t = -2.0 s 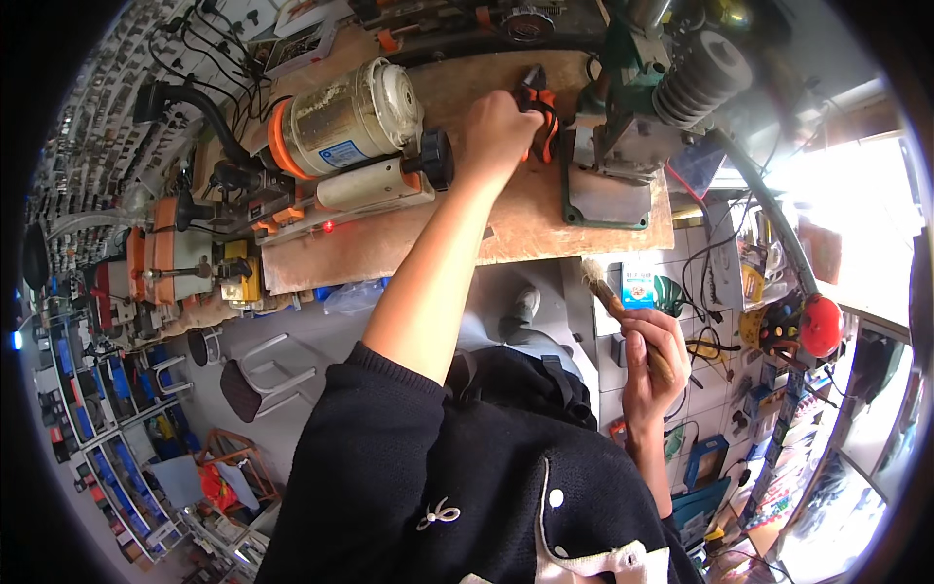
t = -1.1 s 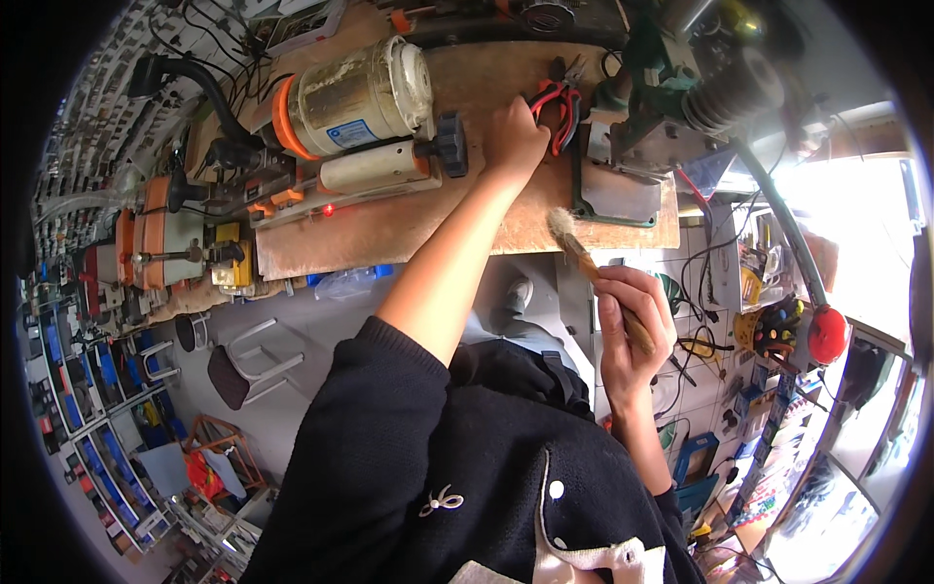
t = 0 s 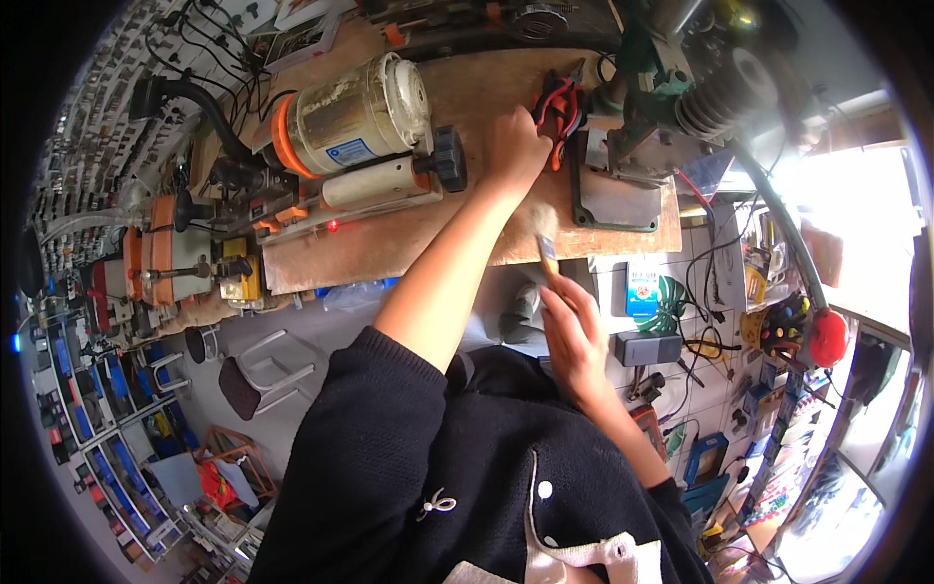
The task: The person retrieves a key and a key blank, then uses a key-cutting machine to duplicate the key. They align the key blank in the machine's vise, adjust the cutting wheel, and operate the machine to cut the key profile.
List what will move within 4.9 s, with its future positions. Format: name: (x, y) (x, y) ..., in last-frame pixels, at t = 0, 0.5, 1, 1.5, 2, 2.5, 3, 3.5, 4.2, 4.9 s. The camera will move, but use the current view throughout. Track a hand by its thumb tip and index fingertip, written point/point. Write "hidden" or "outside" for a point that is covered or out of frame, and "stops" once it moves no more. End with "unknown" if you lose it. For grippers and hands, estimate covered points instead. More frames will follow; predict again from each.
wooden-handled paint brush: (550, 263) (627, 273) (638, 277) (626, 269) (578, 265) (548, 224) (580, 207) (515, 242) (604, 240) (539, 258)
red-handled pliers: (560, 99) (564, 98) (560, 133) stops
left hand: (543, 138)/(526, 130) (559, 113)/(536, 104) (532, 152)/(514, 143) (555, 192)/(528, 150) (358, 309)/(359, 297) (290, 285)/(290, 273) (261, 220)/(269, 208) (262, 225)/(269, 211) (237, 251)/(252, 243) (495, 258)/(513, 230)
right hand: (549, 310)/(547, 288) (626, 315)/(630, 292) (638, 323)/(642, 301) (632, 315)/(632, 292) (554, 264)/(564, 258) (538, 230)/(554, 221) (562, 202)/(570, 204) (507, 162)/(523, 152) (688, 222)/(658, 206) (585, 251)/(577, 250)

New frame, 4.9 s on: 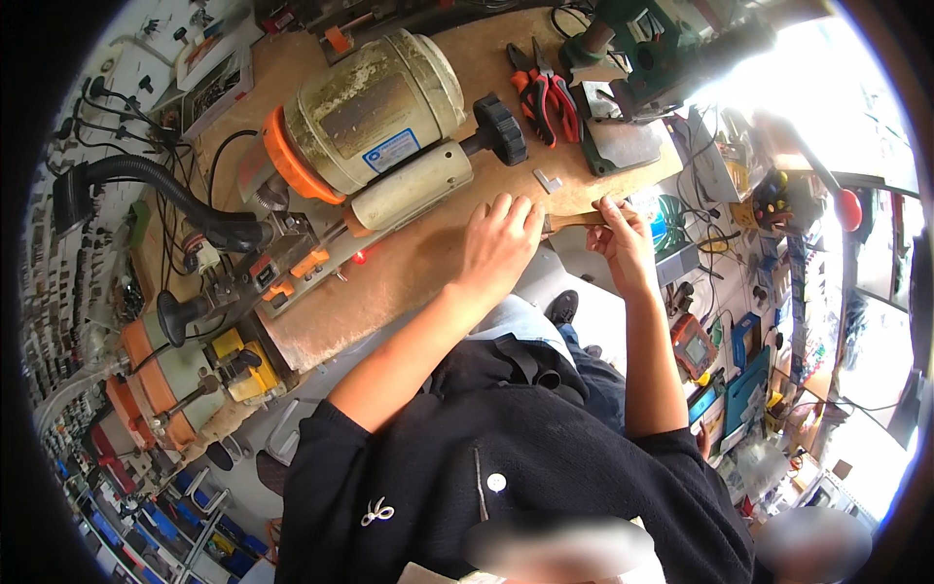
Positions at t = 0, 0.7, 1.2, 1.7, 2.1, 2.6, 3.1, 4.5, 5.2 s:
wooden-handled paint brush: (569, 220) (398, 312) (437, 303) (420, 360) (477, 403) (545, 361) (682, 347) hidden hidden
blue rectangular tray: hidden hidden hidden (747, 357) (747, 357) (747, 357) (747, 357) (713, 295) (381, 420)
left hand: (526, 237)/(535, 203) (383, 338)/(369, 310) (406, 328)/(408, 290) (378, 362)/(395, 341) (377, 403)/(374, 377) (358, 394)/(369, 377) (354, 391)/(365, 381) (437, 406)/(442, 394) (378, 437)/(377, 412)
right hand: (611, 199)/(598, 201) (535, 201)/(539, 185) (535, 222)/(520, 218) (434, 384)/(420, 358) (483, 411)/(481, 396) (550, 354)/(556, 347) (725, 347)/(716, 339) (693, 304)/(688, 305) (436, 429)/(428, 396)

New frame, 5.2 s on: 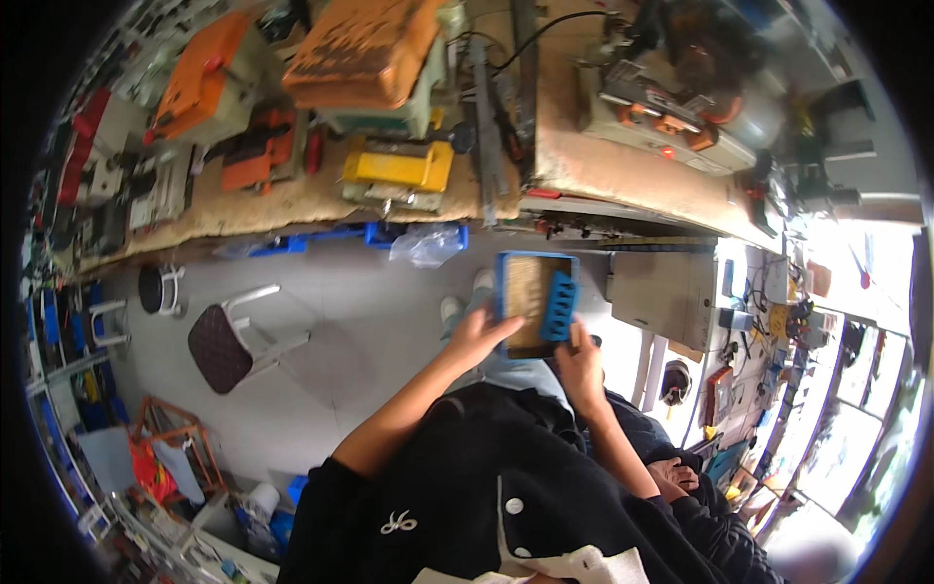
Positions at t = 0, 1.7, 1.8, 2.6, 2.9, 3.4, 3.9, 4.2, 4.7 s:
wooden-handled paint brush: hidden (312, 237) (307, 239) (233, 241) (210, 249) (207, 255) (206, 260) (200, 272) (209, 271)
blue rectangular tray: (536, 304) (214, 234) (218, 229) (203, 199) stops
left hand: (520, 322)/(513, 302) (203, 255)/(216, 247) (205, 248)/(216, 242) (228, 240)/(249, 254) (212, 235)/(220, 243) (210, 244)/(217, 249) (208, 249)/(217, 253) (201, 262)/(210, 265) (211, 261)/(219, 265)
right hand: (560, 350)/(573, 312) (316, 244)/(318, 236) (310, 246)/(313, 237) (239, 284)/(228, 263) (310, 203)/(314, 184) (327, 172)/(349, 167) (328, 154)/(338, 147) (336, 125)/(332, 109) (338, 128)/(337, 109)

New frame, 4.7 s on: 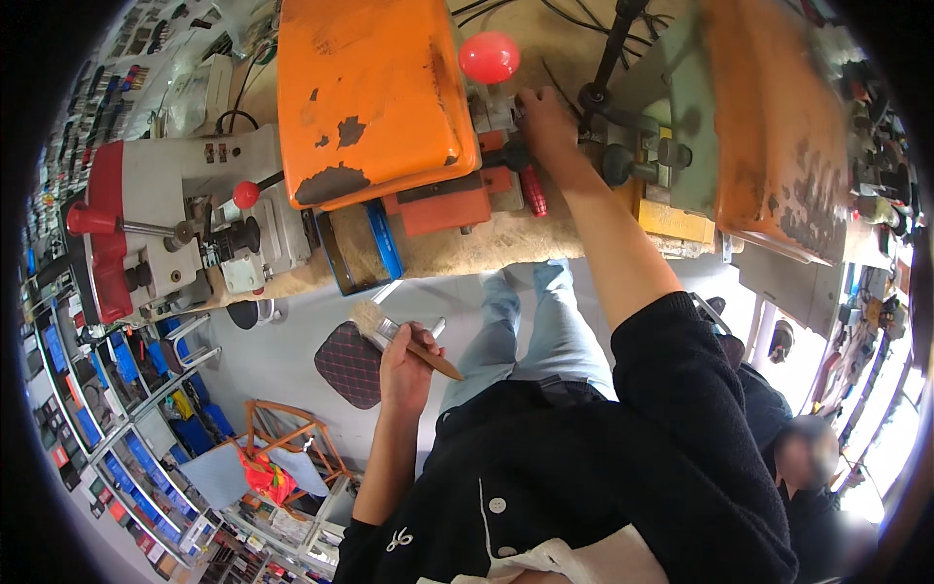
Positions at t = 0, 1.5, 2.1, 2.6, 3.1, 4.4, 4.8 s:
wooden-handled paint brush: (404, 340) (409, 339) (408, 338) (410, 337) (412, 341) (487, 323) (708, 327)
black-headed key: hidden (515, 112) (504, 93) hidden hidden hidden hidden
left hand: (403, 327)/(417, 330) (408, 325)/(421, 328) (406, 325)/(418, 327) (409, 325)/(421, 327) (412, 328)/(424, 330) (477, 303)/(517, 289) (562, 269)/(573, 254)
right hand: (523, 125)/(516, 98) (517, 122)/(509, 100) (512, 100)/(501, 82) (530, 102)/(529, 87) (528, 113)/(522, 97) (501, 355)/(498, 341) (687, 340)/(676, 334)

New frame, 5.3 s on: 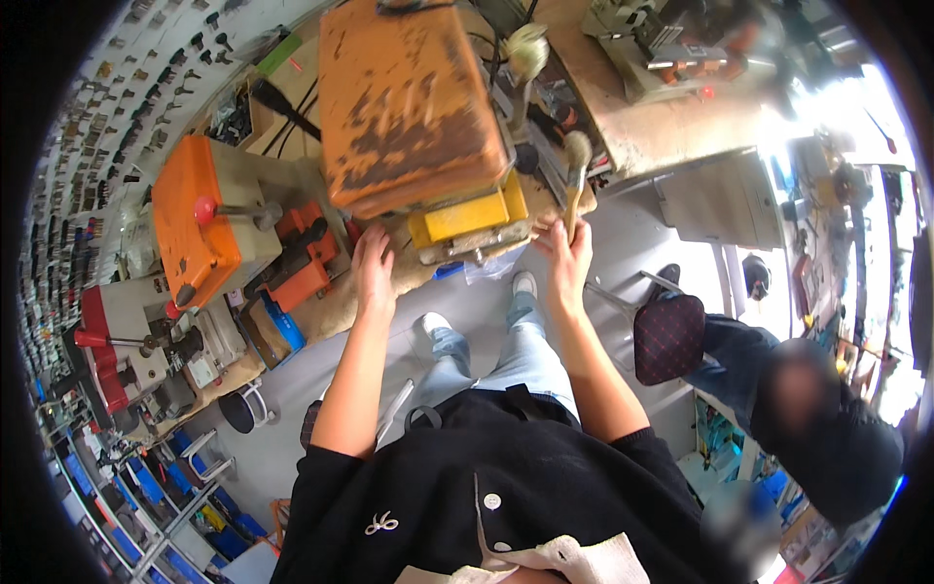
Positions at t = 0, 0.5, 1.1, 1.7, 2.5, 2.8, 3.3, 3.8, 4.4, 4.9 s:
wooden-handled paint brush: (574, 193) (610, 161) (383, 242) (366, 225) (347, 205) (323, 220) (389, 205) (359, 183) (334, 162) (373, 284)
blue rectangular tray: (271, 327) (271, 327) (288, 316) (254, 332) stops
white paper card: (336, 200) (336, 200) (336, 200) (336, 200) (336, 200) (336, 200) (336, 200) (336, 200) (336, 197) (345, 293)
black-headed key: hidden hidden hidden hidden hidden (320, 204) (320, 204) (320, 204) (322, 180) (329, 279)
left hand: (372, 232)/(374, 224) (345, 269)/(347, 262) (277, 336)/(270, 337) (261, 313)/(254, 305) (284, 312)/(292, 303) (263, 328)/(272, 318) (249, 346)/(259, 333) (242, 352)/(246, 337) (244, 362)/(254, 345) (292, 336)/(309, 327)
right hand: (559, 221)/(555, 216) (591, 167)/(581, 172) (379, 267)/(383, 275) (402, 195)/(405, 183) (317, 220)/(309, 218) (296, 233)/(287, 228) (371, 225)/(377, 214) (357, 222)/(364, 187) (347, 188)/(357, 176) (361, 281)/(363, 284)

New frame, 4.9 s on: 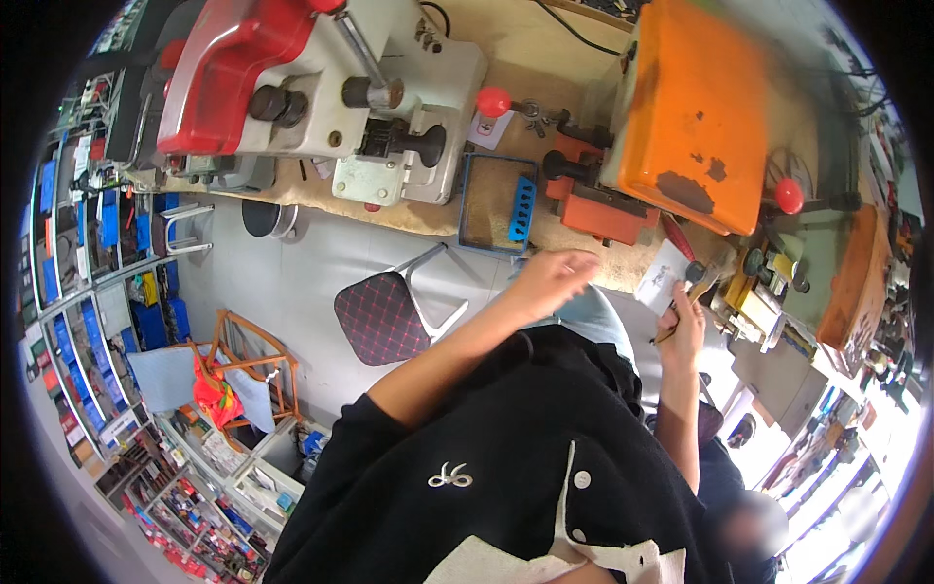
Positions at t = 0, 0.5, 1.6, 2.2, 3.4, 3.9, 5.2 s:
wooden-handled paint brush: (692, 296) (672, 296) (778, 110) (698, 48) (705, 290) (697, 247) (702, 228)
blue rectangular tray: (498, 204) (498, 204) (498, 204) (498, 204) (498, 204) (503, 214) (464, 309)
white paper card: (663, 277) (499, 149) (504, 127) stops
black-headed key: (693, 274) (666, 279) (781, 84) (681, 35) hidden hidden hidden
left hand: (592, 269)/(594, 265) (488, 167)/(491, 167) (490, 172)/(476, 149) (487, 242)/(470, 218) (463, 234)/(468, 245) (464, 240)/(465, 242) (447, 333)/(452, 328)
right hand: (680, 281)/(679, 285) (659, 289)/(646, 292) (770, 115)/(749, 96) (680, 51)/(675, 55) (711, 305)/(710, 269) (686, 264)/(693, 247) (694, 228)/(708, 214)

